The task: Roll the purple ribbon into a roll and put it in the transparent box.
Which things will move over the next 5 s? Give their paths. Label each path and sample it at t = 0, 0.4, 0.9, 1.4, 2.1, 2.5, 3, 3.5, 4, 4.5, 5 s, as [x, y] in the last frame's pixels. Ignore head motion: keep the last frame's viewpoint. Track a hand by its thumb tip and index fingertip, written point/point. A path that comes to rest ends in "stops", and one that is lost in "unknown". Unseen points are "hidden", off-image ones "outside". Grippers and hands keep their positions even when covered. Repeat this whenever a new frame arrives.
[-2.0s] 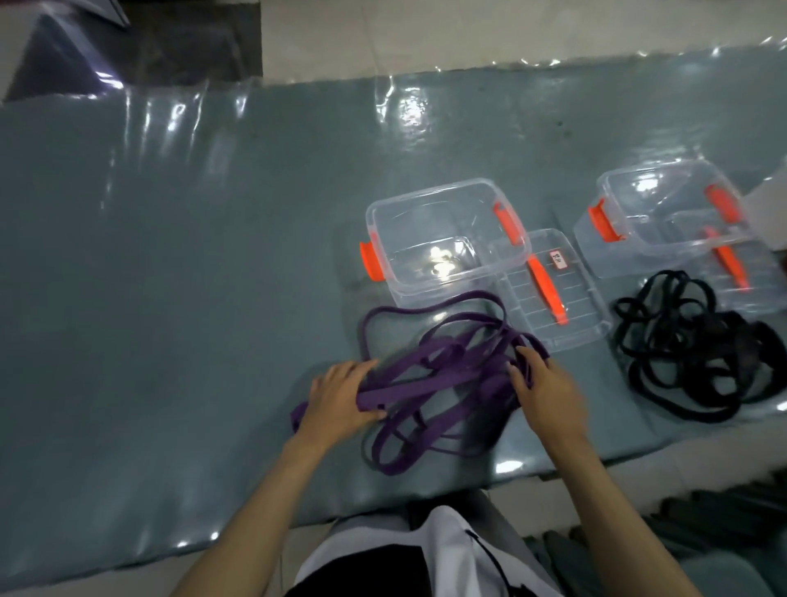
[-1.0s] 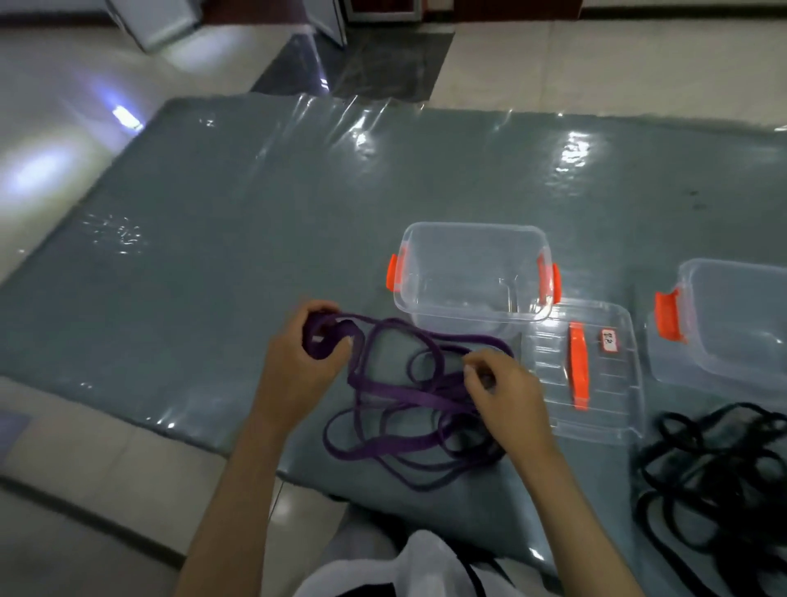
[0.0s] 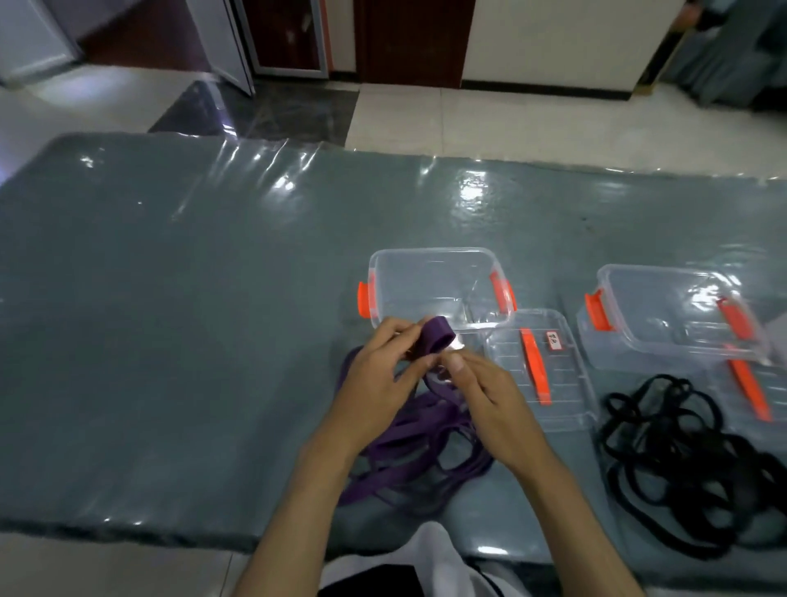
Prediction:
purple ribbon: [433, 337] [412, 369] [409, 348] [406, 320] [406, 307] [402, 302] [417, 318] [429, 301] [425, 302] [430, 296] [433, 305]
left hand: [434, 355]/[435, 322] [418, 378]/[412, 311] [401, 355]/[400, 345] [411, 341]/[396, 298] [409, 316]/[410, 278] [402, 310]/[389, 287] [412, 313]/[420, 295] [427, 313]/[423, 282] [417, 299]/[413, 278] [421, 298]/[413, 267] [431, 304]/[418, 275]
right hand: [450, 353]/[424, 363] [434, 351]/[438, 335] [426, 342]/[421, 340] [415, 322]/[398, 316] [415, 306]/[417, 282] [422, 310]/[430, 300] [426, 330]/[442, 319] [439, 311]/[449, 289] [432, 310]/[449, 304] [445, 304]/[462, 299] [447, 299]/[461, 275]

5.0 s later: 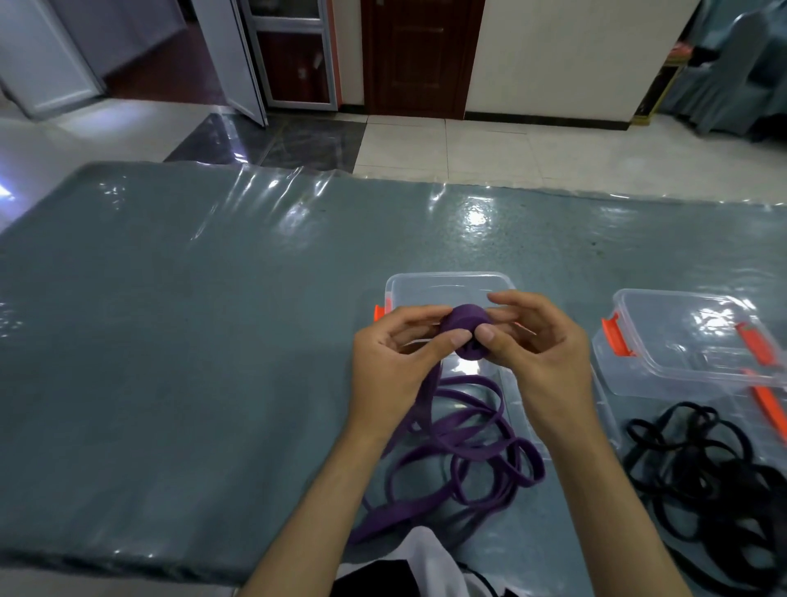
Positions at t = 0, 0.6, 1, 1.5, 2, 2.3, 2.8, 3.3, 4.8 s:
purple ribbon: [465, 329] [451, 312] [440, 328] [433, 339] [437, 324] [434, 331] [446, 296] [464, 69] [435, 268]
left hand: [463, 328]/[449, 299] [453, 319]/[438, 284] [460, 344]/[438, 320] [436, 324]/[405, 299] [443, 334]/[427, 300] [440, 343]/[422, 312] [451, 290]/[423, 255] [433, 36]/outside [428, 232]/[426, 206]
right hand: [480, 323]/[492, 299] [468, 309]/[479, 303] [456, 329]/[463, 311] [457, 333]/[452, 323] [457, 330]/[459, 292] [461, 330]/[452, 299] [463, 295]/[482, 273] [492, 42]/[500, 6] [454, 257]/[480, 261]

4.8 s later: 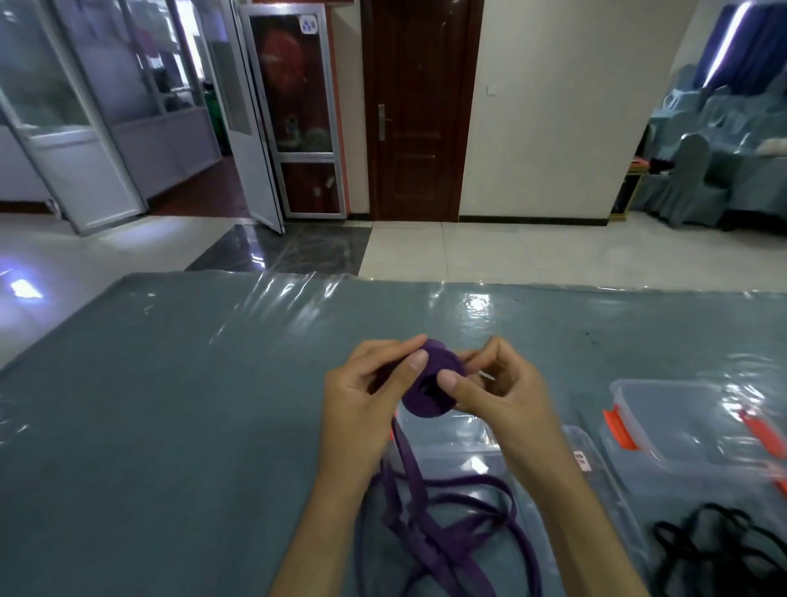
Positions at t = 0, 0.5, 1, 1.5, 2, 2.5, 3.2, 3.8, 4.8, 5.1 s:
purple ribbon: [428, 382] [448, 378] [436, 374] [427, 392] [448, 379] [437, 389] [435, 389] [434, 396] [426, 405] [430, 418]
left hand: [421, 352]/[418, 331] [427, 364]/[420, 343] [410, 366]/[412, 339] [413, 379]/[399, 356] [429, 379]/[423, 343] [415, 377]/[408, 344] [415, 380]/[411, 350] [411, 382]/[405, 358] [404, 387]/[393, 368] [408, 392]/[404, 373]
right hand: [442, 374]/[466, 374] [468, 363]/[476, 336] [455, 367]/[462, 353] [441, 386]/[466, 372] [456, 373]/[470, 335] [458, 378]/[476, 364] [457, 382]/[471, 363] [455, 392]/[463, 356] [450, 403]/[459, 369] [454, 403]/[477, 398]

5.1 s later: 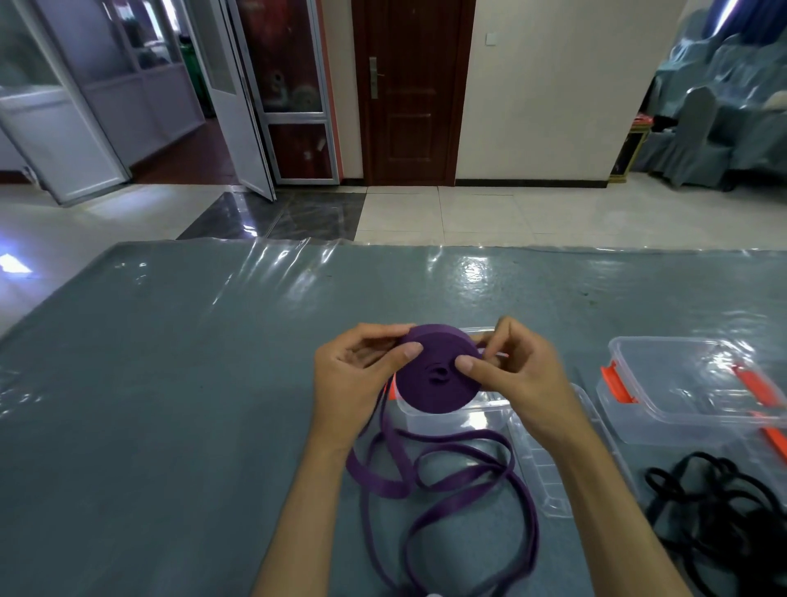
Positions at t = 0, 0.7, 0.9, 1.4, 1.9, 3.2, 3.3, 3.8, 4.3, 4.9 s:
purple ribbon: [437, 369] [426, 377] [427, 375] [441, 369] [440, 396] [458, 357] [463, 357] [457, 376] [456, 395] [467, 375]
left hand: [414, 345]/[409, 326] [406, 347]/[398, 331] [403, 360]/[399, 336] [409, 354]/[410, 329] [417, 369]/[411, 356] [413, 348]/[414, 334] [415, 347]/[412, 338] [425, 364]/[414, 343] [428, 374]/[405, 358] [443, 391]/[433, 359]
right hand: [461, 353]/[483, 349] [453, 368]/[472, 363] [454, 365]/[455, 333] [456, 365]/[469, 340] [452, 389]/[458, 344] [467, 360]/[493, 337] [470, 359]/[498, 336] [476, 357]/[482, 342] [468, 379]/[472, 350] [481, 365]/[487, 345]

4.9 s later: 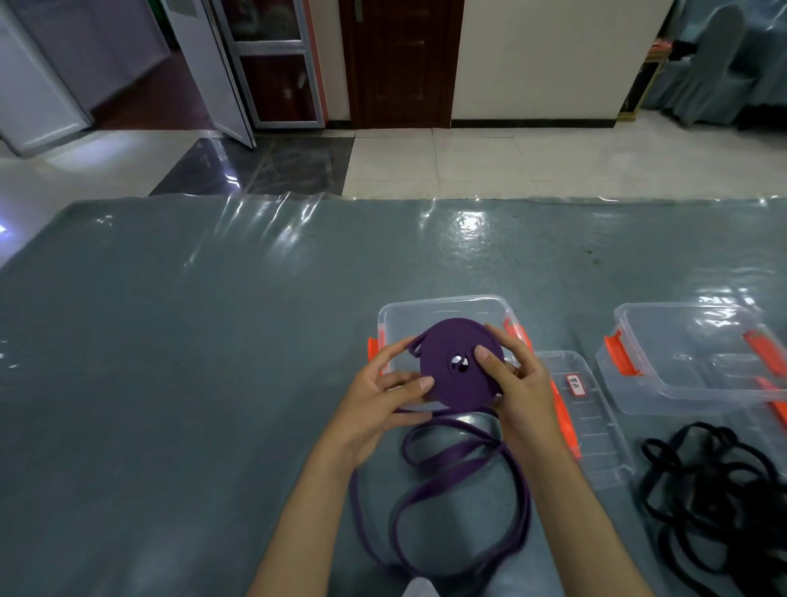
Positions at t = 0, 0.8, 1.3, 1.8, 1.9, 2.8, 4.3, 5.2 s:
purple ribbon: [460, 363] [451, 353] [440, 365] [439, 357] stops
purple ribbon: [444, 480] [444, 480] [444, 480] [444, 480] [444, 480] [448, 470] [443, 479] [450, 503]
left hand: [432, 381]/[421, 343] [433, 358]/[430, 337] [425, 368]/[433, 351] [442, 359]/[448, 349] [444, 378]/[450, 373] [422, 479]/[422, 473] [364, 499]/[360, 478] [473, 486]/[486, 467]
right hand: [475, 352]/[483, 326] [461, 347]/[469, 349] [451, 355]/[454, 366] [489, 333]/[483, 325] [501, 355]/[493, 350] [499, 505]/[506, 472] [500, 483]/[505, 478] [509, 428]/[466, 441]

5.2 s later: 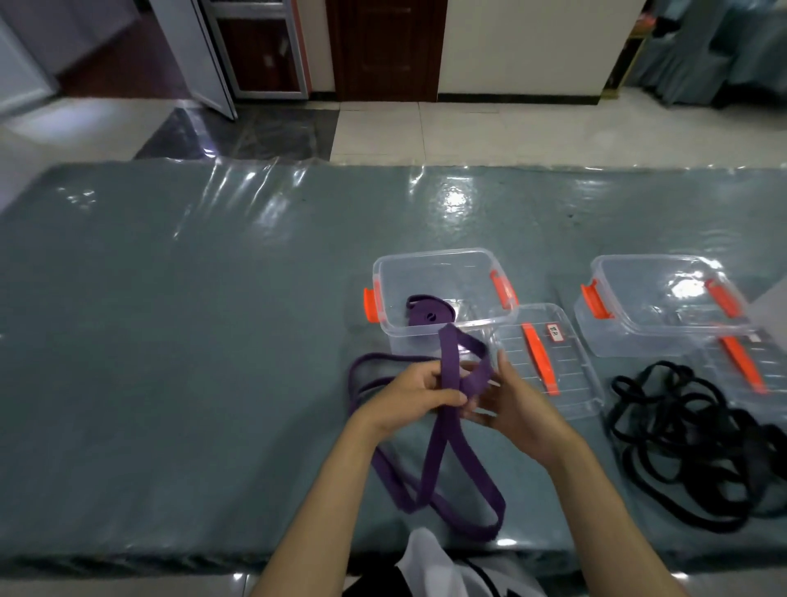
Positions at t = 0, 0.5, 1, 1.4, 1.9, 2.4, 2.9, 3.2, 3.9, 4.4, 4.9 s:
purple ribbon: [443, 425] [445, 424] [487, 381] [486, 371] [455, 369] [447, 379] [447, 371] [449, 358] [438, 348] [445, 346] [442, 335]
left hand: [464, 399]/[475, 382] [445, 396]/[439, 354] [479, 313]/[486, 300] [488, 293]/[482, 285] [460, 321]/[456, 301] [462, 339]/[458, 313] [468, 318]/[466, 296] [472, 294]/[469, 272] [462, 296]/[454, 269] [452, 283]/[457, 255] [456, 277]/[451, 252]
right hand: [496, 352]/[457, 368] [513, 316]/[489, 321] [490, 296]/[492, 296] [490, 278]/[489, 273] [494, 257]/[499, 268] [499, 301]/[505, 287] [491, 295]/[488, 287] [495, 282]/[483, 283] [471, 280]/[457, 277] [475, 279]/[466, 266] [479, 282]/[478, 263]

